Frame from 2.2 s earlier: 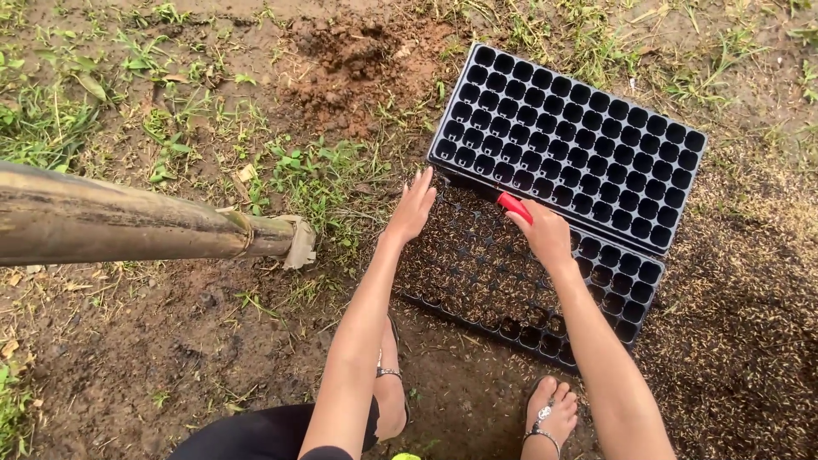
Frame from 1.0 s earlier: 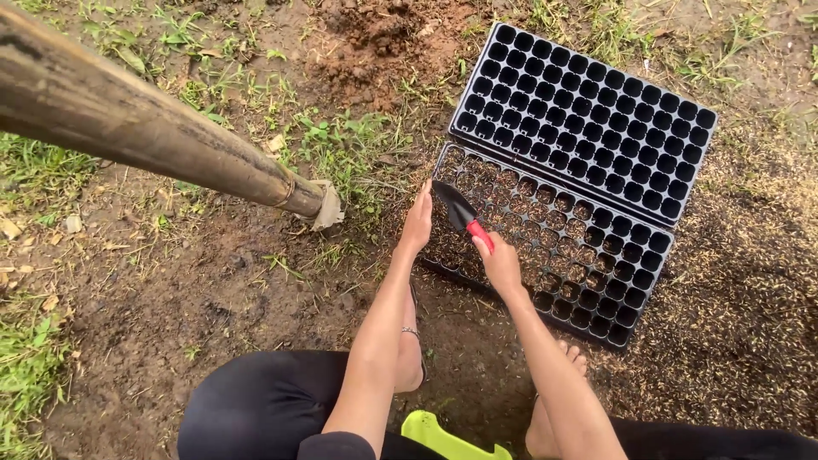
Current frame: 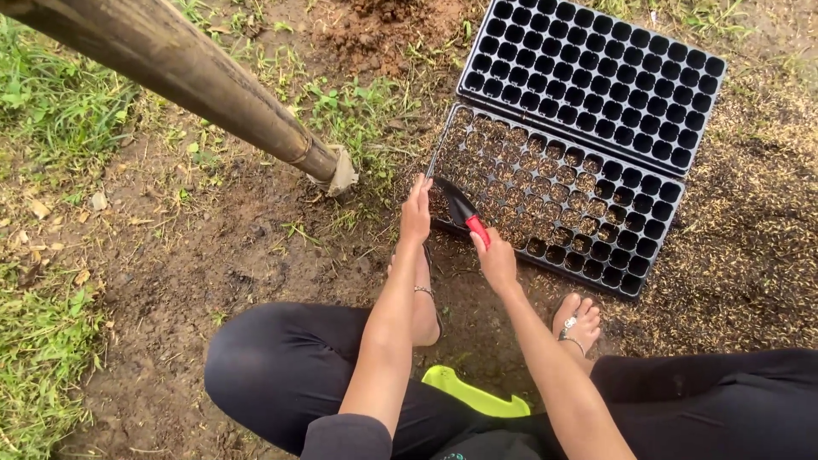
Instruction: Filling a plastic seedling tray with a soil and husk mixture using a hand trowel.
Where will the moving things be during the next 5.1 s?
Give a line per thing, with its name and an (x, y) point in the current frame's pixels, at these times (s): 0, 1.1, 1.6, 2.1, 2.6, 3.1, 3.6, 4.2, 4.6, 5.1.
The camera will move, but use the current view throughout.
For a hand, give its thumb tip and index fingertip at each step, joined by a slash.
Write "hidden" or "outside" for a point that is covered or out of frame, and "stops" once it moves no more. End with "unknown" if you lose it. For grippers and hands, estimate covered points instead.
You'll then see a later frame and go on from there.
hand trowel with red handle: (465, 213) (457, 212) (462, 210) (458, 210) (458, 189) (463, 178) (502, 149) (504, 151) (496, 151) (506, 164)
left hand: (423, 188)/(423, 172) (404, 190)/(415, 179) (413, 200)/(413, 183) (412, 195)/(407, 179) (417, 187)/(412, 168) (421, 156)/(413, 137) (444, 125)/(438, 116) (454, 115)/(448, 107) (444, 109)/(447, 103) (477, 127)/(463, 108)
right hand: (466, 235)/(477, 239) (460, 235)/(470, 238) (464, 232)/(472, 235) (462, 232)/(472, 232) (461, 210)/(473, 212) (466, 199)/(476, 202) (500, 173)/(501, 182) (506, 174)/(507, 184) (498, 172)/(489, 188) (502, 188)/(501, 200)

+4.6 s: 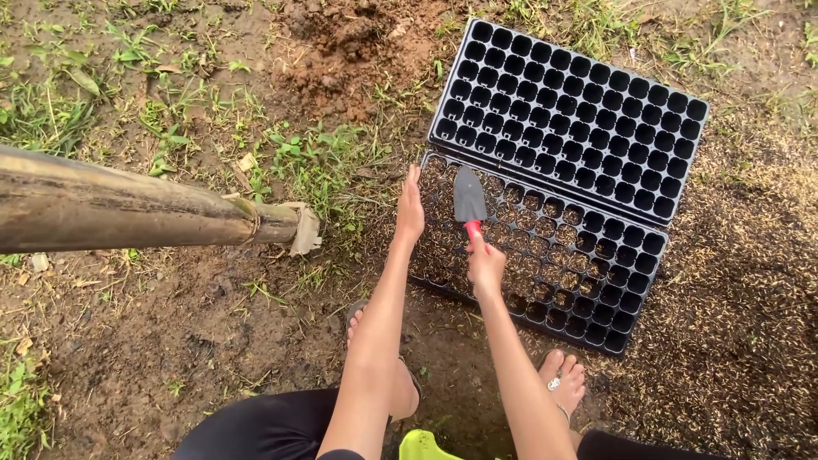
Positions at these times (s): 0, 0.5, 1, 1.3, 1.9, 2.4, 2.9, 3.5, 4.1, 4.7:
hand trowel with red handle: (472, 212) (483, 221) (471, 224) (517, 236) (465, 211) (460, 240) (495, 254) (448, 264) (428, 273) (423, 274)
left hand: (411, 176)/(416, 163) (449, 191)/(434, 167) (442, 203)/(427, 178) (456, 213)/(440, 182) (422, 203)/(411, 182) (404, 197)/(404, 185) (370, 215)/(385, 201) (369, 255)/(372, 232) (382, 274)/(369, 250) (366, 251)/(371, 230)
right hand: (474, 235)/(465, 251) (480, 249)/(479, 258) (472, 251)/(471, 258) (510, 260)/(501, 269) (466, 235)/(468, 247) (462, 263)/(463, 274) (491, 277)/(484, 292) (449, 288)/(449, 298) (434, 296)/(443, 306) (431, 299)/(440, 307)

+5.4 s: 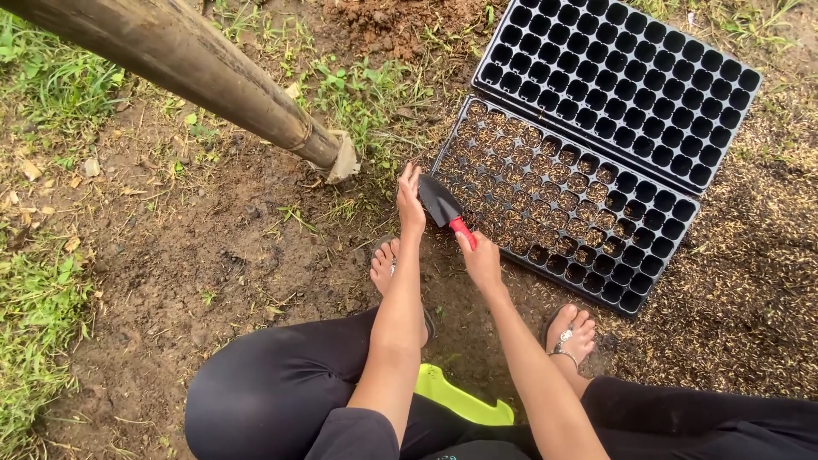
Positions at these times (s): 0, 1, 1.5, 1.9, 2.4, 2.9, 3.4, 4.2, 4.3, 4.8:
hand trowel with red handle: (450, 215) (494, 180) (590, 220) (635, 240) outside (816, 433) (721, 416) (749, 333) (755, 339) (766, 350)
left hand: (398, 179)/(408, 164) (414, 177)/(420, 163) (465, 172)/(461, 155) (565, 197)/(565, 177) (723, 292)/(716, 278) (748, 327)/(739, 305) (758, 333)/(762, 309) (762, 309)/(772, 290) (774, 313)/(785, 292) outside/(812, 309)
right hand: (453, 238)/(460, 247) (492, 202)/(491, 213) (578, 233)/(559, 245) (622, 256)/(613, 268) outside (816, 455)/outside (718, 435)/(682, 438) (745, 346)/(721, 343) (742, 355)/(715, 349) (754, 365)/(726, 360)

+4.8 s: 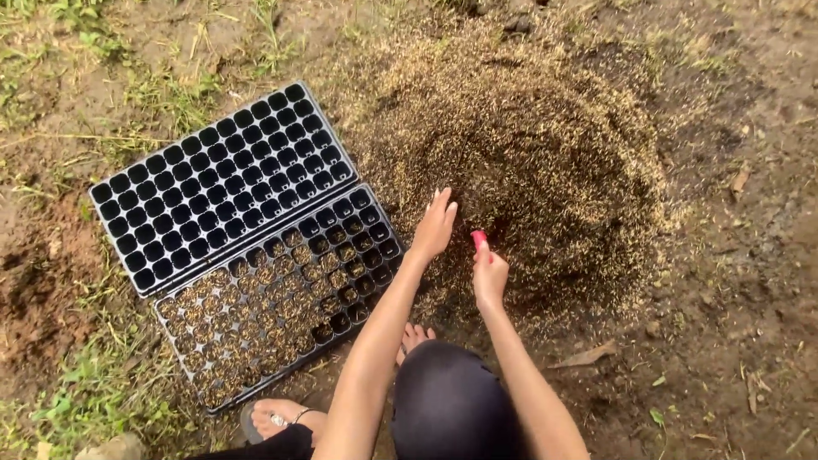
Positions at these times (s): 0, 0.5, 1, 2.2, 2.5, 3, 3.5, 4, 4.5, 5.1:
hand trowel with red handle: (478, 227) (483, 225) (452, 240) (339, 234) (317, 229) (259, 239) (257, 237) (251, 239) (267, 230) (273, 236)
left hand: (455, 203)/(449, 189) (442, 204)/(440, 192) (381, 240)/(379, 220) (268, 283)/(265, 267) (238, 285)/(235, 270) (206, 285)/(202, 269) (203, 286)/(196, 272) (202, 285)/(192, 272) (211, 281)/(201, 268) (234, 272)/(219, 260)
right hand: (483, 246)/(473, 259) (489, 245)/(479, 259) (458, 262)/(453, 279) (357, 246)/(368, 241) (339, 236)/(348, 228) (279, 240)/(286, 229) (276, 237)/(282, 227) (271, 242)/(278, 230) (285, 227)/(291, 218) (295, 239)/(302, 230)

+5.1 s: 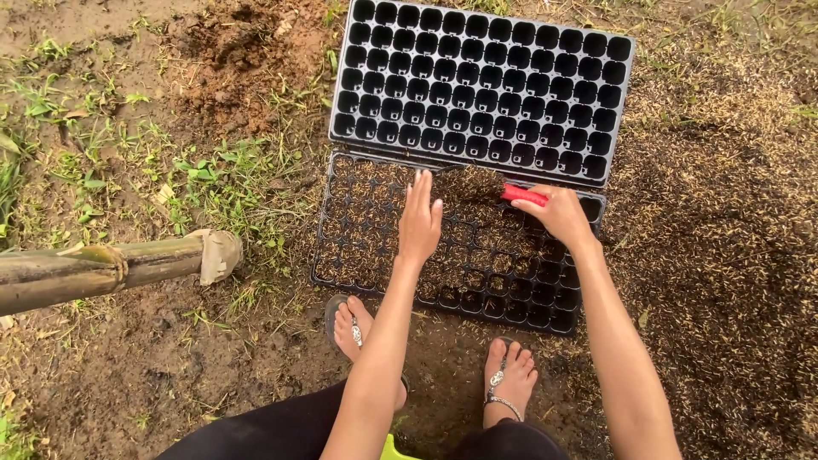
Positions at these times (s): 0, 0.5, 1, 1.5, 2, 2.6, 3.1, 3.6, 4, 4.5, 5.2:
hand trowel with red handle: (493, 189) (519, 195) (536, 194) (531, 188) (563, 209) (559, 218) (561, 237) (552, 235) (553, 246) (560, 238) (508, 207)
left hand: (439, 197)/(431, 172) (493, 209)/(478, 177) (477, 204)/(475, 177) (479, 214)/(465, 184) (507, 228)/(496, 194) (509, 234)/(507, 201) (498, 232)/(480, 201) (485, 232)/(476, 201) (486, 231)/(480, 202) (479, 227)/(473, 199) (438, 211)/(424, 184)
right hand: (514, 211)/(523, 205) (536, 216)/(545, 213) (560, 217)/(567, 209) (555, 210)/(564, 199) (583, 234)/(593, 227) (571, 246)/(587, 239) (561, 266)/(575, 263) (553, 262)/(564, 263) (553, 274)/(568, 274) (554, 267)/(563, 270) (518, 228)/(532, 222)

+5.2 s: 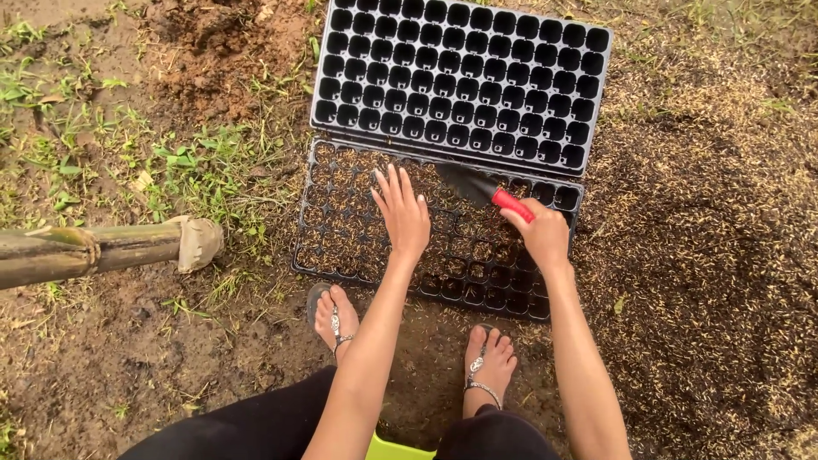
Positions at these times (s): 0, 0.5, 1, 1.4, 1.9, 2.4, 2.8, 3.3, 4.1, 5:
hand trowel with red handle: (487, 193) (424, 210) (531, 207) (459, 219) (512, 230) (429, 216) (502, 218) (492, 241) (524, 256) outside
left hand: (418, 196)/(404, 169) (386, 200)/(372, 172) (399, 201)/(385, 174) (401, 200)/(388, 172) (401, 198)/(388, 171) (403, 203)/(393, 175) (407, 202)/(396, 175) (441, 213)/(435, 185) (470, 244)/(478, 221) (661, 354)/(678, 324)
right hand: (497, 214)/(511, 209) (431, 236)/(444, 235) (529, 240)/(523, 254) (464, 252)/(456, 267) (503, 263)/(503, 273) (431, 248)/(434, 258) (495, 249)/(498, 262) (496, 272)/(506, 281) (526, 284)/(529, 288) outside

